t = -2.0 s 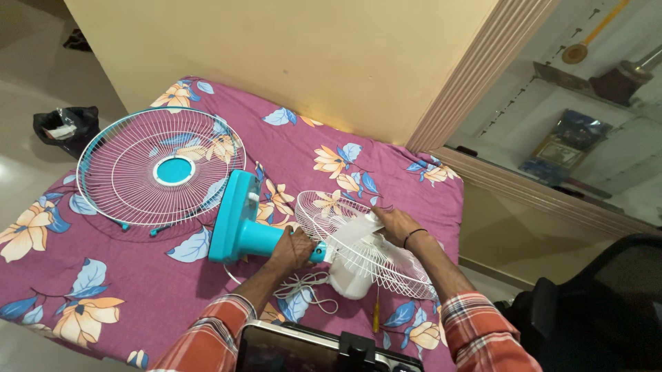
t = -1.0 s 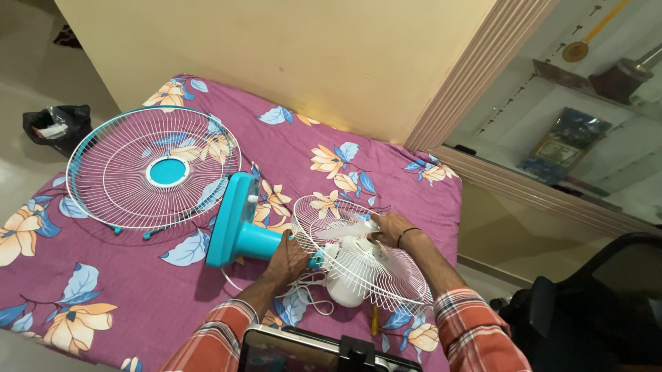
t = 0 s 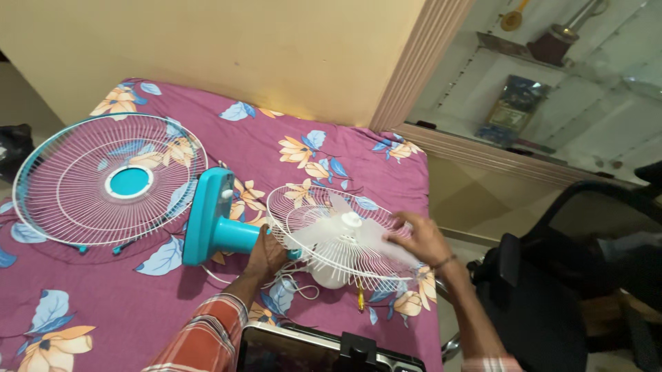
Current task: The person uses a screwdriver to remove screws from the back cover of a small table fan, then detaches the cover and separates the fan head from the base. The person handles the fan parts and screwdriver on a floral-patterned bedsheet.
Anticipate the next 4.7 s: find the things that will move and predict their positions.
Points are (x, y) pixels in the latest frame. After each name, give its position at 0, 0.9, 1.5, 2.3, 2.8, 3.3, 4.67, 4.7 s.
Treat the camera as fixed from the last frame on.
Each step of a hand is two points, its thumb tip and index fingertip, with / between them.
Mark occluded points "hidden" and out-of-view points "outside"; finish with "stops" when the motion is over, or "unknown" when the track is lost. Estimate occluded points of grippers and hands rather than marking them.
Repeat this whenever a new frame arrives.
teal and white table fan: (295, 244) (302, 238) (308, 233) (307, 232) (304, 236) (298, 229) (295, 243) (293, 243)
left hand: (288, 253)/(288, 242) (302, 261)/(301, 231) (307, 258)/(304, 226) (308, 257)/(301, 230) (305, 259)/(305, 225) (295, 253)/(298, 193) (283, 265)/(280, 246) (283, 263)/(284, 244)
right hand: (386, 239)/(391, 218) (378, 217)/(394, 194) (373, 158)/(391, 135) (363, 156)/(380, 133) (368, 181)/(392, 146) (356, 166)/(384, 141) (368, 276)/(387, 270) (367, 279)/(386, 272)

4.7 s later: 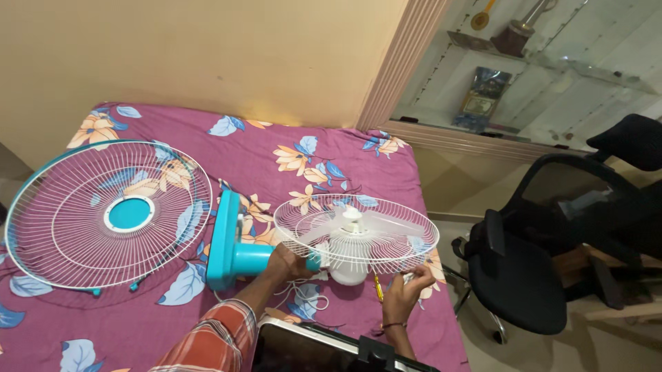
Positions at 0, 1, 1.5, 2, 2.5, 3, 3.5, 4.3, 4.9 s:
left hand: (313, 272)/(310, 253) (292, 283)/(282, 265) (297, 284)/(287, 263) (298, 285)/(285, 269) (297, 280)/(284, 270) (298, 278)/(285, 268) (298, 284)/(283, 270) (300, 288)/(287, 252) (300, 284)/(284, 259)
right hand: (400, 273)/(417, 264) (346, 280)/(340, 275) (331, 272)/(337, 266) (326, 272)/(323, 265) (320, 272)/(324, 263) (312, 266)/(314, 276) (315, 272)/(318, 269) (333, 266)/(342, 268) (336, 288)/(310, 273)

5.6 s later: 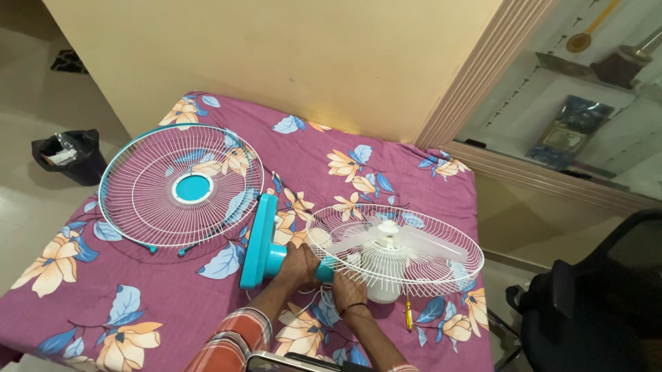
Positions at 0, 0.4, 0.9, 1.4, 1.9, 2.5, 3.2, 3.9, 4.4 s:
right hand: (339, 280)/(339, 273) (345, 274)/(334, 283) (341, 287)/(341, 274) (345, 280)/(348, 274) (356, 288)/(355, 274) (348, 279)/(359, 285) (343, 280)/(343, 276) (353, 281)/(353, 287) (347, 300)/(332, 274)

